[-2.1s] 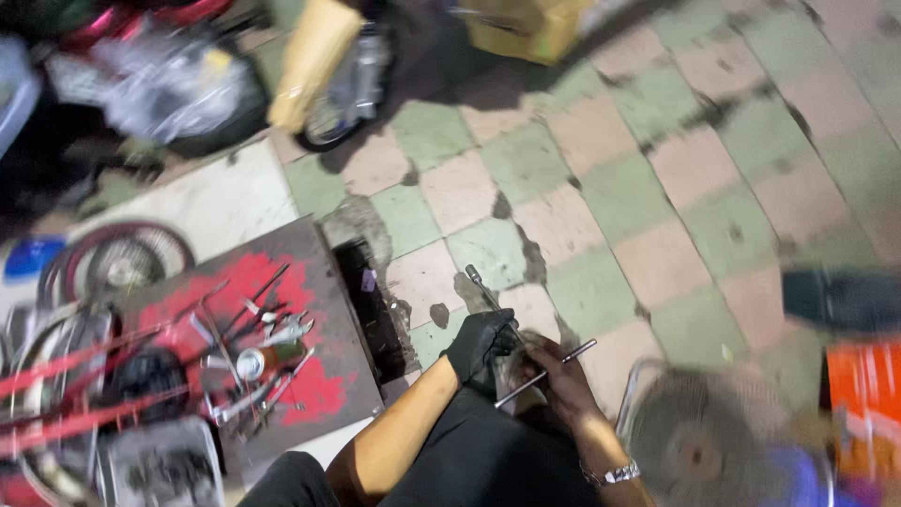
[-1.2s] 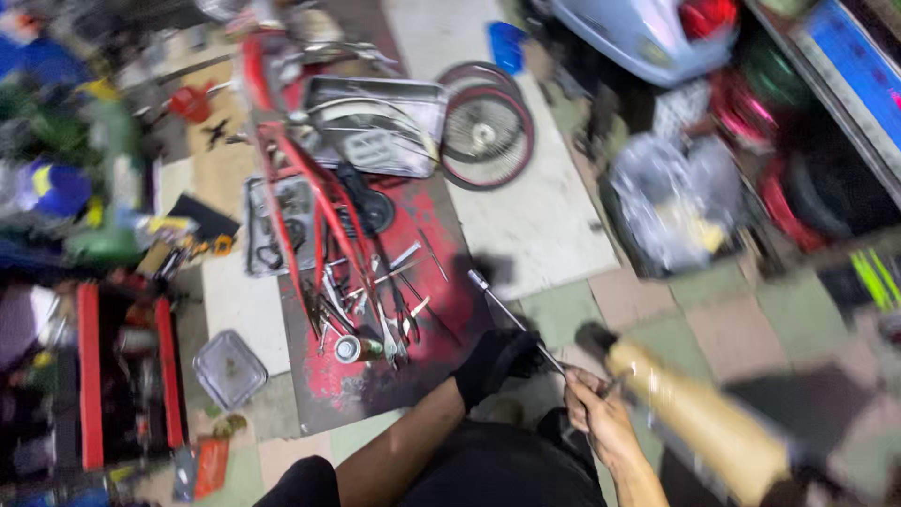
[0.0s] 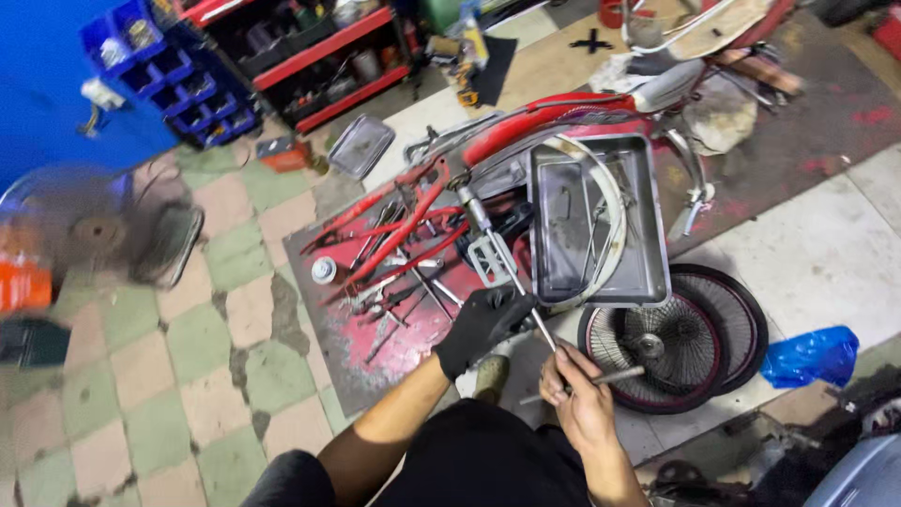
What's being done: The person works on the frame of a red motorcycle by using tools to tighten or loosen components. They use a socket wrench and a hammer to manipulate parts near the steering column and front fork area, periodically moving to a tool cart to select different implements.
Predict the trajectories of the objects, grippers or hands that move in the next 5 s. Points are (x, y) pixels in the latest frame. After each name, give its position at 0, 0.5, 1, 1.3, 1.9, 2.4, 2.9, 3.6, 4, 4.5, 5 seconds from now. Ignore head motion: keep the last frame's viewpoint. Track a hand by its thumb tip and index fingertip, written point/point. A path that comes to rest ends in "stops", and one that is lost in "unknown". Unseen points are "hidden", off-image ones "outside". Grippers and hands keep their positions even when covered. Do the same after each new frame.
T-handle socket wrench: (529, 303) (519, 306) (526, 310) (523, 299) (524, 278) (518, 286) (513, 303) (504, 309) (485, 303) (477, 266) (524, 288)
gray pedal with crank arm: (490, 259) (490, 259) (490, 259) (490, 259) (462, 275) (444, 278) (447, 283) (395, 301) (401, 285) (482, 219) (465, 253)
left hand: (526, 305)/(523, 318) (521, 302)/(529, 313) (550, 318)/(526, 298) (648, 390)/(629, 331) (468, 220)/(473, 211) (464, 221)/(472, 211) (447, 248)/(458, 225) (455, 224)/(456, 237) (436, 204)/(438, 233) (447, 265)/(452, 264) (521, 261)/(526, 259)
right hand: (559, 360)/(542, 350) (538, 369)/(526, 350) (558, 359)/(543, 362) (569, 357)/(541, 351) (575, 348)/(554, 348) (570, 347)/(554, 350) (561, 367)/(560, 378) (579, 382)/(590, 383) (501, 388)/(507, 373) (527, 387)/(516, 332) (543, 323)/(540, 334)

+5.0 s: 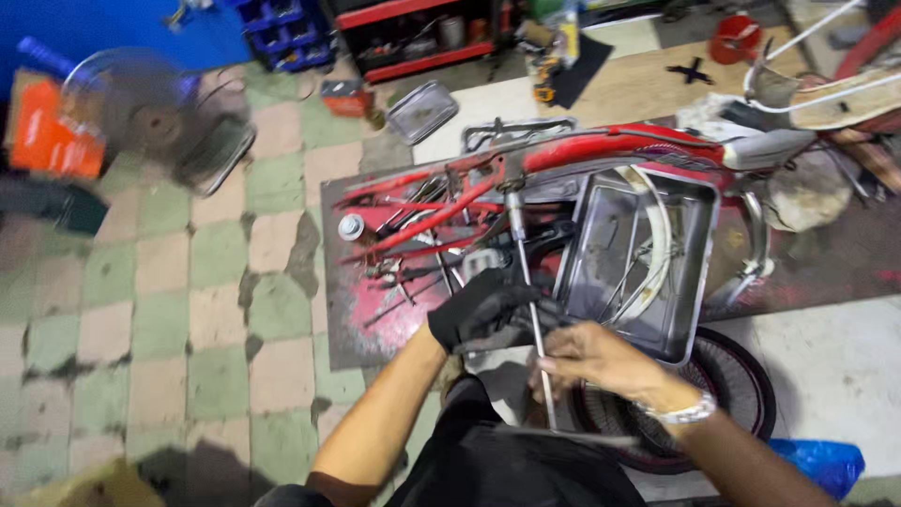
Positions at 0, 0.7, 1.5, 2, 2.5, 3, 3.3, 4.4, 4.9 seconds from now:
T-handle socket wrench: (535, 321) (541, 324) (529, 328) (540, 319) (537, 312) (531, 311) (530, 312) (543, 341) (633, 403)
gray pedal with crank arm: (486, 266) (485, 270) hidden hidden (559, 260) (548, 262) (541, 263) hidden (501, 284)
left hand: (540, 294)/(547, 291) (552, 300)/(540, 302) (535, 300)/(541, 288) (555, 297)/(540, 301) (549, 287)/(543, 289) (541, 288)/(536, 289) (541, 283)/(543, 285) (501, 235)/(509, 234) (607, 224)/(604, 225)
right hand: (543, 364)/(538, 372) (532, 368)/(528, 365) (547, 371)/(521, 370) (538, 357)/(528, 365) (537, 360)/(529, 361) (530, 356)/(524, 356) (529, 352)/(530, 350) (546, 374)/(540, 366) (626, 427)/(620, 429)

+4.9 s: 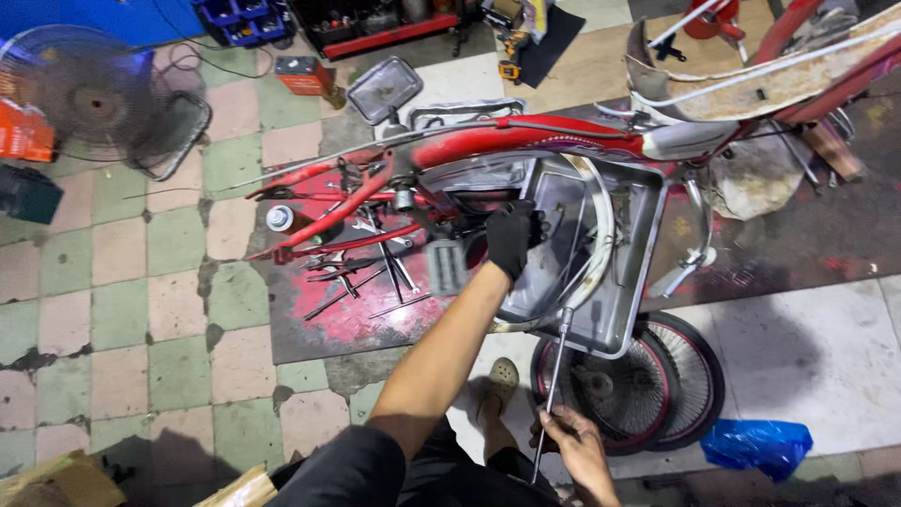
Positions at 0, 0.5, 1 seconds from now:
T-handle socket wrench: (552, 392) (543, 382) (444, 354)
left hand: (531, 211)/(530, 212) (515, 230)/(511, 232) (418, 350)/(421, 357)
right hand: (543, 416)/(539, 417) (533, 408)/(529, 403) (448, 380)/(447, 381)

